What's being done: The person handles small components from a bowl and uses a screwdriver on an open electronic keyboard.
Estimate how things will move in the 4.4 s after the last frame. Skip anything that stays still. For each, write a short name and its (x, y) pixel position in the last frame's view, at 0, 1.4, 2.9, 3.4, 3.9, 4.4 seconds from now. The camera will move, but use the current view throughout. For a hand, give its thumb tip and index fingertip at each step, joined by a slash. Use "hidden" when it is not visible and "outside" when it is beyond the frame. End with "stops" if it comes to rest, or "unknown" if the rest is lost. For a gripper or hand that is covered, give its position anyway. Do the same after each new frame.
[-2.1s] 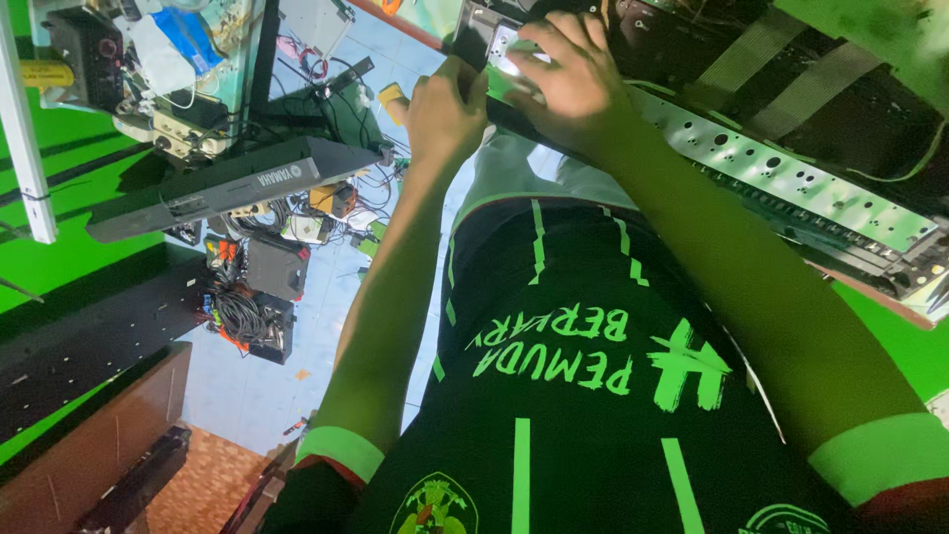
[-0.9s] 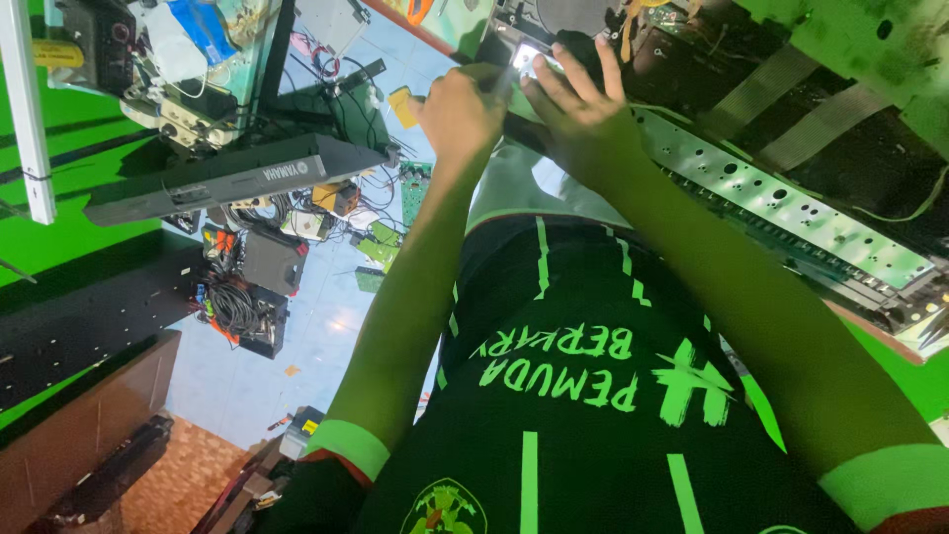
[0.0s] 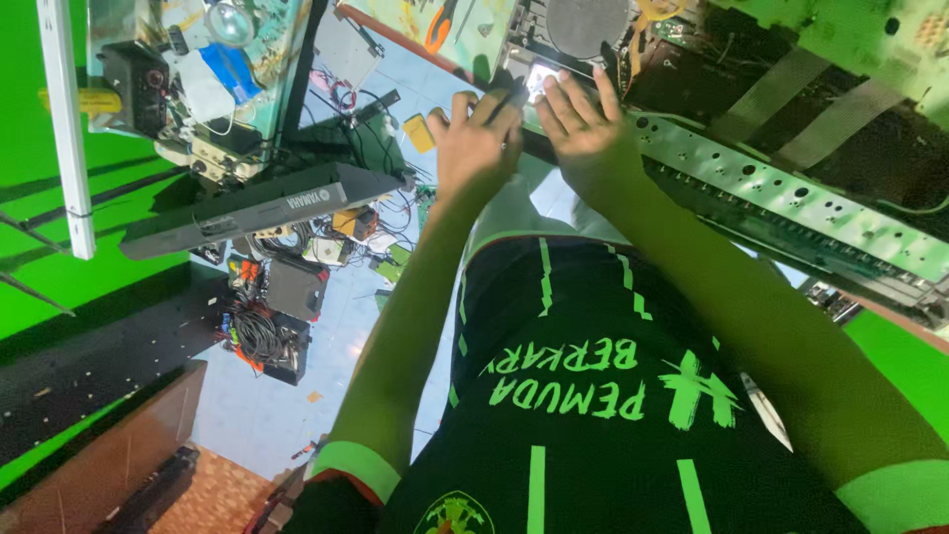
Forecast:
left hand: (513, 130)/(516, 103) (510, 136)/(519, 104) (514, 132)/(526, 107) (515, 131)/(529, 105) (431, 82)/(429, 76) (400, 17)/outside
right hand: (555, 124)/(542, 101) (531, 145)/(546, 101) (535, 142)/(547, 125) (534, 145)/(548, 122) (511, 96)/(517, 88) (434, 16)/outside

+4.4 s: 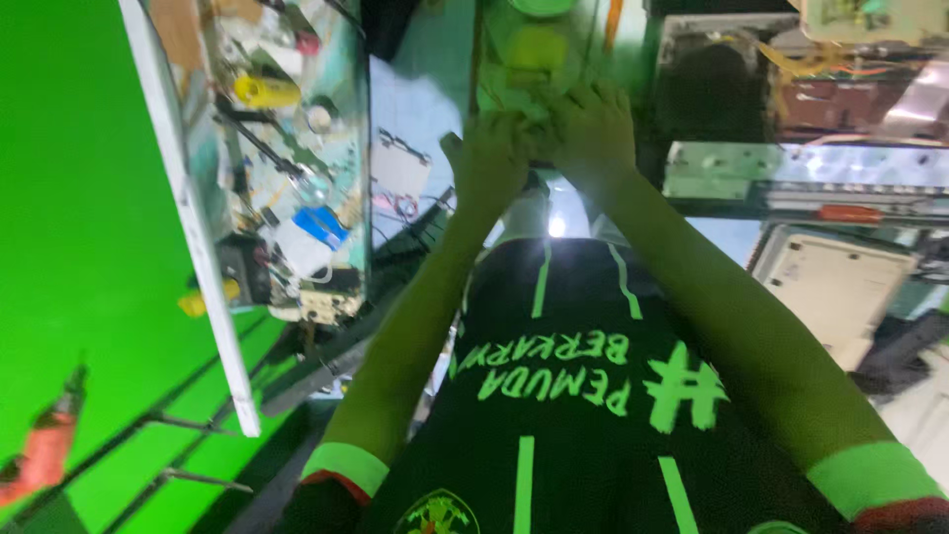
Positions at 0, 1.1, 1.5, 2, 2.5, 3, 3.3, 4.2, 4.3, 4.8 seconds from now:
small metal component: hidden hidden hidden hidden (688, 213) (715, 219) (709, 213) (664, 232) (658, 233) (649, 243)
left hand: (521, 140)/(519, 117) (521, 125)/(536, 125) (509, 134)/(520, 128) (560, 147)/(568, 147) (682, 200)/(677, 209) (702, 218)/(703, 227) (696, 222)/(703, 221) (658, 238)/(656, 229) (653, 240)/(649, 234) (646, 247)/(636, 247)
right hand: (553, 128)/(548, 101) (536, 137)/(537, 121) (529, 128)/(542, 109) (583, 141)/(591, 142) (699, 233)/(698, 214) (723, 238)/(717, 228) (719, 230)/(717, 228) (667, 251)/(666, 239) (662, 252)/(662, 240) (647, 266)/(653, 256)

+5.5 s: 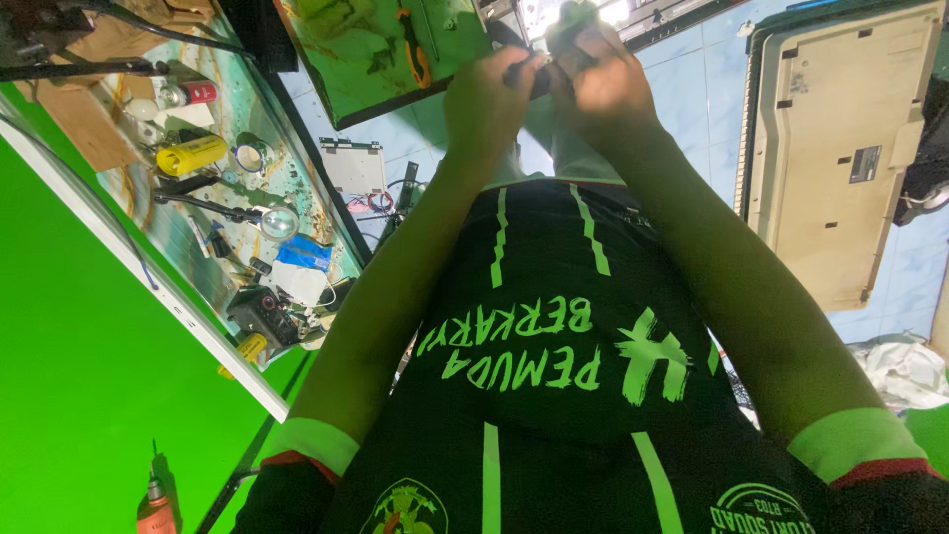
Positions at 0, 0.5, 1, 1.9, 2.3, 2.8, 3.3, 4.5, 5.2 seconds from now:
left hand: (538, 49)/(534, 55) (552, 43)/(531, 41) (545, 46)/(529, 42) (540, 48)/(528, 40) (542, 44)/(530, 42) (536, 42)/(531, 43) (534, 46)/(527, 44) (535, 39)/(519, 32) (538, 38)/(527, 38)
right hand: (550, 69)/(558, 58) (551, 65)/(556, 52) (556, 71)/(562, 41) (564, 73)/(548, 51) (547, 67)/(551, 50) (549, 64)/(550, 55) (554, 64)/(555, 44) (546, 61)/(547, 41) (542, 58)/(544, 51)

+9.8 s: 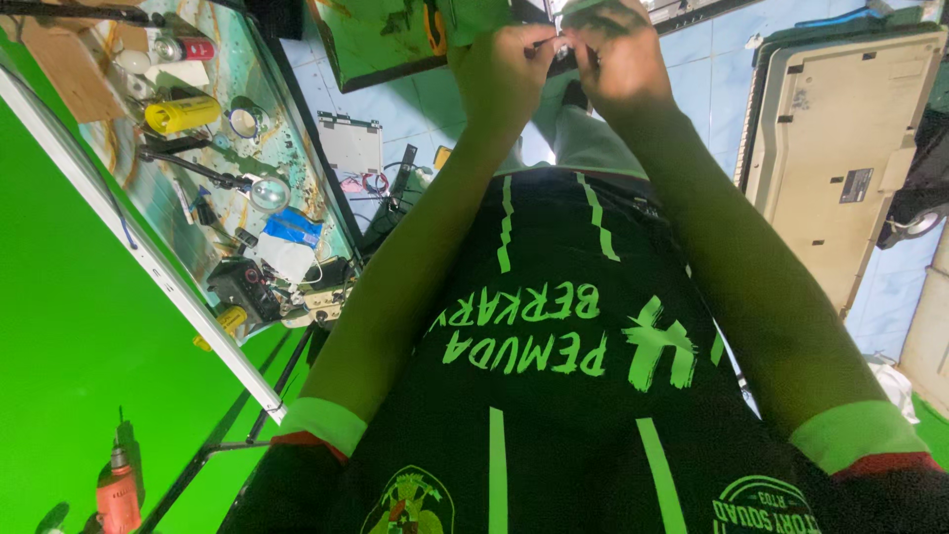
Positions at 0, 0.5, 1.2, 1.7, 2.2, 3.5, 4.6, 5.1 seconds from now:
left hand: (571, 26)/(562, 16) (571, 23)/(562, 16) (571, 19)/(563, 14) (569, 13)/(557, 6) (564, 12)/(546, 10) (581, 60)/(573, 35) (550, 92)/(545, 76) (537, 64)/(531, 50)
right hand: (580, 40)/(570, 32) (573, 37)/(565, 27) (582, 25)/(574, 19) (581, 25)/(577, 20) (572, 28)/(571, 23) (602, 64)/(597, 56) (555, 89)/(547, 70) (560, 81)/(540, 58)

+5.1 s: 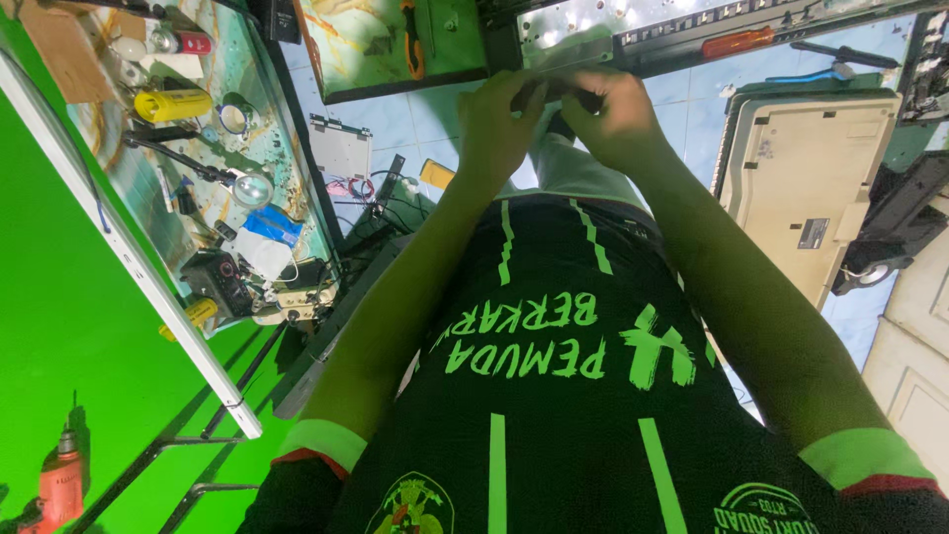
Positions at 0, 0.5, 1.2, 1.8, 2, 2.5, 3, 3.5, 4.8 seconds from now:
small metal component: hidden (558, 74) (567, 70) hidden hidden hidden (581, 76) hidden hidden
left hand: (546, 89)/(541, 76) (543, 74)/(538, 58) (571, 62)/(570, 50) (582, 59)/(582, 43) (583, 61)/(581, 46) (582, 71)/(585, 49) (585, 70)/(582, 54) (583, 76)/(585, 54) (591, 64)/(579, 44)
right hand: (566, 107)/(549, 84) (570, 89)/(560, 83) (572, 78)/(567, 71) (588, 73)/(592, 63) (586, 80)/(593, 68) (592, 75)/(595, 69) (591, 76)/(595, 62) (600, 73)/(598, 65) (585, 82)/(587, 78)

